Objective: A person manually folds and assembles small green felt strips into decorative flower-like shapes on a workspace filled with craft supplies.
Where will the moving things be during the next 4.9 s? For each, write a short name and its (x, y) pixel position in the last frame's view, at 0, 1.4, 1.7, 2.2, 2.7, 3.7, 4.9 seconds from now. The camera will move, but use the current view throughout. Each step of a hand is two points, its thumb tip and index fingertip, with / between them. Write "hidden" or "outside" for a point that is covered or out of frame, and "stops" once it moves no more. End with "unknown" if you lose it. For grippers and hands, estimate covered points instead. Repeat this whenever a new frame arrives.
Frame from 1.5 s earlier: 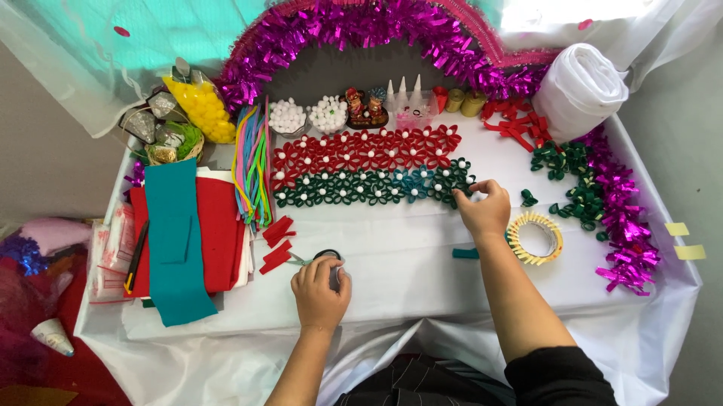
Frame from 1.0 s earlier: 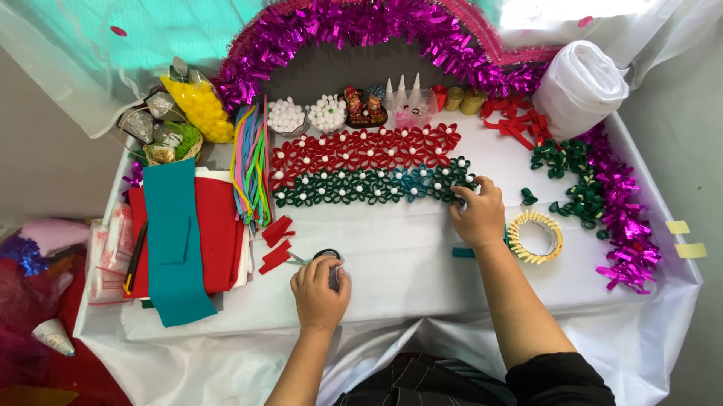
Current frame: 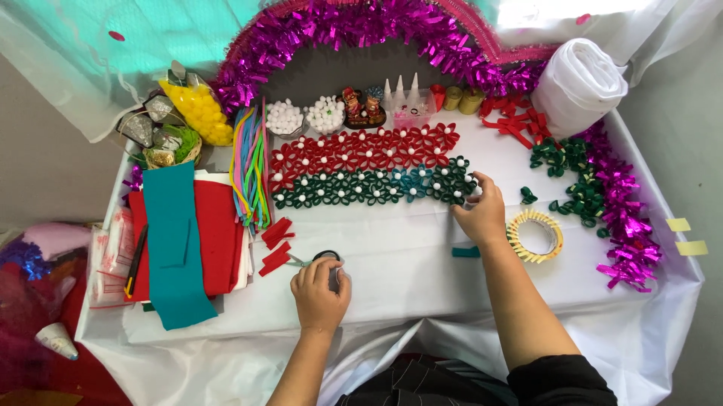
black-handled scissors: (314, 263) (296, 270) (294, 271) (294, 272) (290, 279) stops
small green felt loop: (555, 205) (585, 221) (542, 215) (473, 204) (393, 257) (393, 259) (385, 253)
small green felt loop: (525, 192) (525, 192) (526, 193) (469, 223) (395, 261) (382, 264) (382, 264)
left hand: (339, 273)/(340, 268) (334, 273)/(328, 259) (334, 273)/(330, 262) (340, 271)/(335, 260) (392, 265)/(392, 254) (391, 267)/(388, 261) (384, 262)/(384, 259)
right hand: (455, 210)/(477, 175) (577, 222)/(587, 219) (518, 197)/(526, 185) (476, 212)/(472, 195) (394, 270)/(391, 253) (395, 263)/(394, 255) (559, 223)/(566, 227)

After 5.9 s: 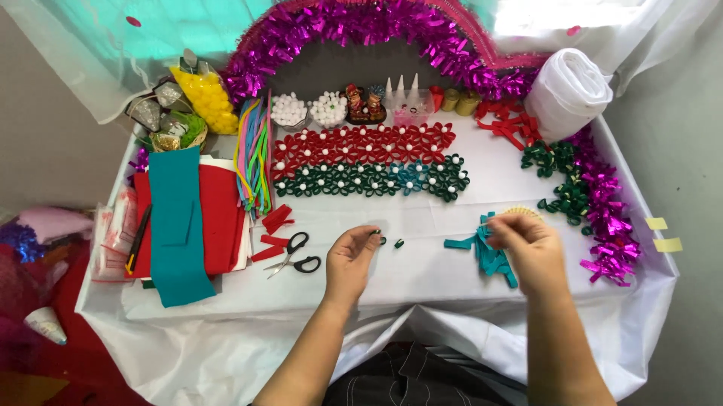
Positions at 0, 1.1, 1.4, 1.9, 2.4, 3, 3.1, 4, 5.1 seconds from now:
small green felt loop: (376, 233) (392, 270) (390, 273) (384, 273) (382, 279) (387, 285) stops
left hand: (377, 237)/(377, 229) (406, 291)/(396, 277) (406, 291)/(395, 283) (404, 290)/(390, 285) (398, 290)/(387, 292) (406, 307)/(388, 298) (406, 306)/(390, 297) (406, 308)/(394, 300) (398, 294)/(383, 276)
right hand: (492, 225)/(493, 221) (417, 281)/(411, 279) (412, 284)/(412, 284) (412, 291)/(404, 284) (407, 295)/(399, 286) (414, 303)/(410, 297) (413, 304)/(408, 303) (411, 299)/(411, 301) (421, 290)/(427, 295)

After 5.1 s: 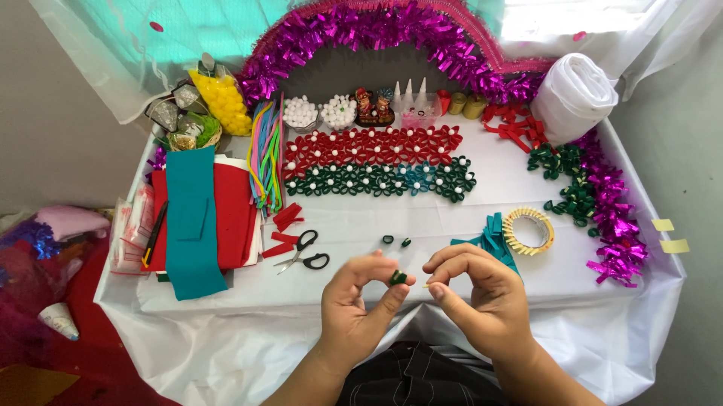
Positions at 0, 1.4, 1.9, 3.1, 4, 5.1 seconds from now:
small green felt loop: (398, 277) (410, 292) (408, 289) (422, 294) (410, 294) (399, 274)
small green felt loop: (406, 241) (406, 241) (406, 241) (406, 241) (406, 241) (426, 231)
left hand: (407, 286)/(393, 269) (418, 303)/(404, 287) (420, 300)/(405, 292) (418, 316)/(408, 298) (408, 305)/(398, 293) (395, 282)/(389, 273)
right hand: (430, 284)/(435, 289) (417, 294)/(422, 300) (414, 294)/(421, 297) (419, 297)/(432, 282) (440, 283)/(437, 272) (431, 234)/(422, 213)

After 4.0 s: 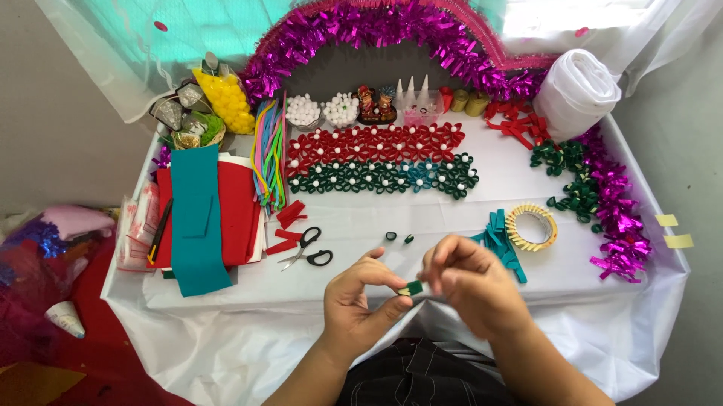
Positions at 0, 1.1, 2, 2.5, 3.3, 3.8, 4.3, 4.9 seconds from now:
small green felt loop: (412, 289) (401, 269) (398, 271) (402, 279) (415, 287) (414, 286) (421, 301) (422, 312)
small green felt loop: (409, 238) (428, 228) (449, 263) (447, 283) (421, 302) (419, 302) (423, 306) (423, 315)
left hand: (410, 299)/(400, 288) (397, 277)/(391, 269) (395, 278)/(390, 268) (398, 287)/(389, 279) (410, 296)/(408, 294) (413, 298)/(413, 295) (416, 318)/(413, 308) (412, 316)/(407, 313)
right hand: (442, 278)/(439, 267) (432, 231)/(423, 210) (456, 271)/(445, 263) (456, 285)/(447, 277) (423, 312)/(435, 301) (417, 310)/(431, 299) (420, 316)/(425, 291) (424, 333)/(434, 303)

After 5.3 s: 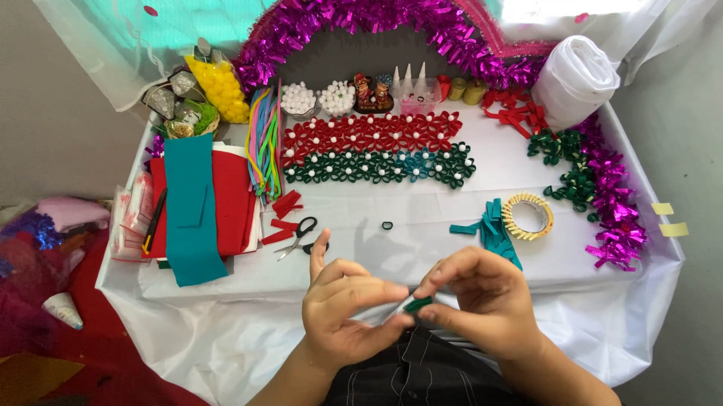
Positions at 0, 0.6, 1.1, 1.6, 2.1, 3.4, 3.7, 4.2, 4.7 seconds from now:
small green felt loop: (417, 304) (406, 316) (385, 279) (375, 259) (390, 243) (391, 262) (393, 264) (394, 269) (398, 285)
small green felt loop: (418, 307) (408, 318) (387, 281) (376, 262) (390, 252) (392, 264) (394, 266) (395, 272) (399, 287)
left hand: (411, 315)/(401, 296) (420, 323)/(410, 309) (382, 286)/(371, 278) (370, 265)/(367, 264) (398, 258)/(399, 249) (402, 280)/(393, 279) (405, 284)/(396, 282) (401, 283)/(386, 257) (401, 290)/(387, 283)
right hand: (422, 316)/(437, 284) (429, 309)/(417, 273) (543, 203)/(546, 207) (548, 206)/(546, 206) (453, 255)/(450, 248) (410, 288)/(408, 274) (412, 282)/(411, 280) (420, 277)/(423, 281) (416, 290)/(417, 295)

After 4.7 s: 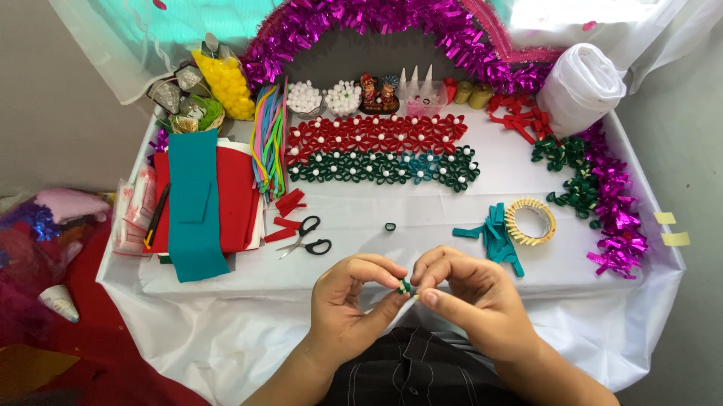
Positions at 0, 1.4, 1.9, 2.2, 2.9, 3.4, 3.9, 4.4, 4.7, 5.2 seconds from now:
small green felt loop: (404, 288) (413, 295) (412, 292) (415, 290) (390, 290) (381, 277) (384, 271) (395, 279) (395, 282) (398, 287)
small green felt loop: (406, 290) (412, 301) (412, 298) (416, 291) (391, 292) (382, 280) (385, 272) (396, 280) (396, 283) (399, 288)
small green felt loop: (390, 227) (390, 227) (390, 227) (390, 227) (390, 227) (397, 227) (415, 254) (400, 288) stops
left hand: (407, 293)/(394, 286) (416, 310)/(407, 295) (417, 308)/(407, 298) (417, 307)/(407, 299) (387, 302)/(375, 295) (377, 287)/(366, 283) (382, 280)/(371, 275) (395, 288)/(387, 286) (397, 292)/(389, 290) (397, 297)/(390, 298)
right hand: (422, 293)/(423, 298) (420, 299)/(420, 304) (417, 297)/(421, 299) (413, 296)/(434, 280) (424, 218)/(433, 214) (384, 228)/(387, 224) (420, 260)/(416, 251) (406, 294)/(437, 268) (403, 294)/(437, 267) (408, 297)/(449, 267)

